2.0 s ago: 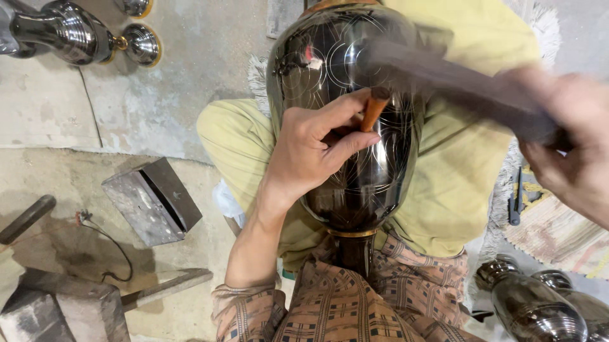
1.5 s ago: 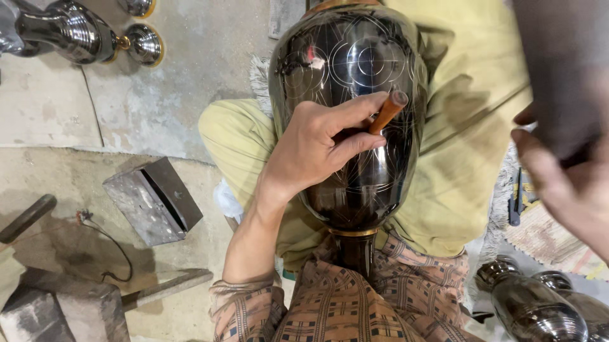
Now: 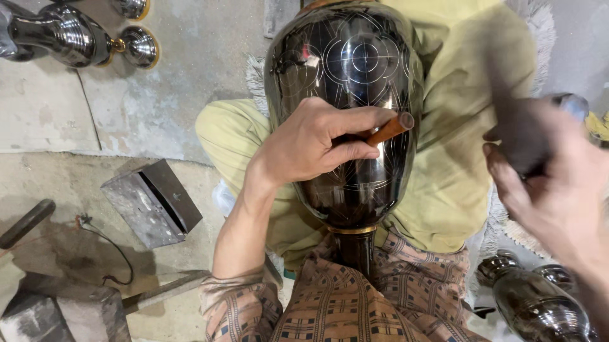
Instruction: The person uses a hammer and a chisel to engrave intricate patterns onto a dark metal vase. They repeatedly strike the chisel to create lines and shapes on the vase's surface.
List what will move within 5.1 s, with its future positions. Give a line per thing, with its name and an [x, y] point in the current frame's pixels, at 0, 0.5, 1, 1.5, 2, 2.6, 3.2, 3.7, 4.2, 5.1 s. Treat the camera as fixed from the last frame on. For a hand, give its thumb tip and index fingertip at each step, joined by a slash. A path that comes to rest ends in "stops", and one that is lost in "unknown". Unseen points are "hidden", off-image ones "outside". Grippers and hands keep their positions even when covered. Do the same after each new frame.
orange-handled chisel: [389, 130] [368, 122] [373, 124] [362, 127] [368, 134] [370, 139] [372, 146] [371, 156] [229, 134] [242, 127]
dark wooden mallet stick: [514, 109] [457, 75] [467, 66] [527, 50] [433, 103] [408, 105] [407, 111] [461, 107] [519, 75] [418, 139]
large engraved dark metal vase: [344, 115] [344, 115] [344, 115] [344, 115] [344, 115] [344, 115] [344, 115] [344, 115] [344, 115] [327, 137]
left hand: [378, 155]/[393, 123] [370, 147]/[366, 125] [370, 151]/[367, 131] [366, 150]/[361, 128] [370, 158]/[366, 139] [370, 164]/[367, 148] [372, 167]/[370, 153] [369, 174]/[373, 149] [250, 127]/[246, 127] [251, 129]/[250, 129]
right hand: [500, 146]/[522, 114] [500, 120]/[500, 77] [491, 121]/[494, 73] [511, 124]/[485, 90] [499, 126]/[471, 88] [484, 138]/[464, 105] [476, 141]/[460, 105] [489, 137]/[458, 113] [463, 130]/[484, 108] [388, 191]/[404, 157]

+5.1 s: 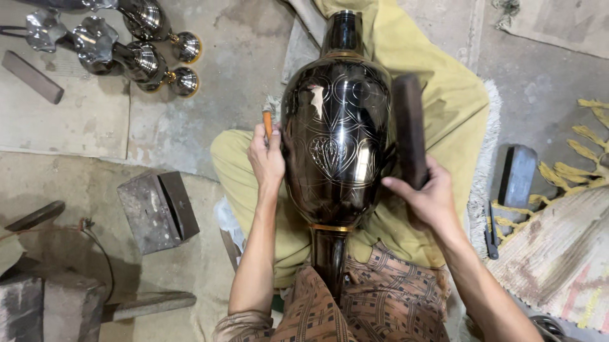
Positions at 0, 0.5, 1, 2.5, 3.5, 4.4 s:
orange-handled chisel: [267, 124] [260, 130] [335, 115] [345, 106] [342, 108] [405, 107]
dark wooden mallet stick: [410, 138] [447, 148] [442, 156] [403, 59] [396, 55] [466, 126]
large engraved dark metal vase: [336, 141] [351, 135] stops
left hand: [275, 126]/[273, 128] [269, 133]/[267, 124] [355, 124]/[343, 113] [360, 110]/[349, 102] [363, 109]/[346, 101] [396, 128]/[409, 99]
right hand: [386, 179]/[399, 153] [422, 179]/[428, 159] [424, 191]/[433, 176] [441, 50]/[427, 26] [464, 62]/[442, 31] [477, 153]/[493, 128]

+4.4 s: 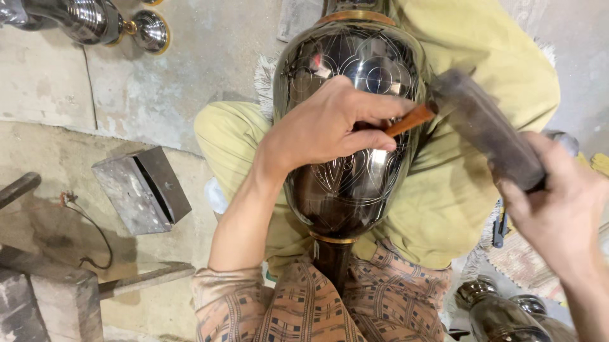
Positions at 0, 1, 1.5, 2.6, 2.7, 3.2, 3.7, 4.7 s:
orange-handled chisel: [410, 121] [413, 122] [340, 98] [322, 115] [317, 114] [316, 137] [318, 139] [324, 143]
dark wooden mallet stick: [490, 131] [497, 128] [503, 88] [412, 61] [394, 40] [425, 71] [339, 125] [366, 96]
left hand: [395, 149]/[417, 109] [395, 151]/[420, 118] [357, 112]/[349, 84] [345, 122]/[327, 112] [344, 122]/[327, 109] [344, 131]/[325, 133] [341, 150]/[329, 144] [346, 140]/[336, 134]
right hand: [500, 167]/[526, 140] [504, 167]/[529, 147] [505, 143]/[528, 112] [487, 60]/[466, 17] [487, 64]/[465, 21] [508, 65]/[480, 41] [467, 98]/[446, 54] [470, 83]/[446, 47]

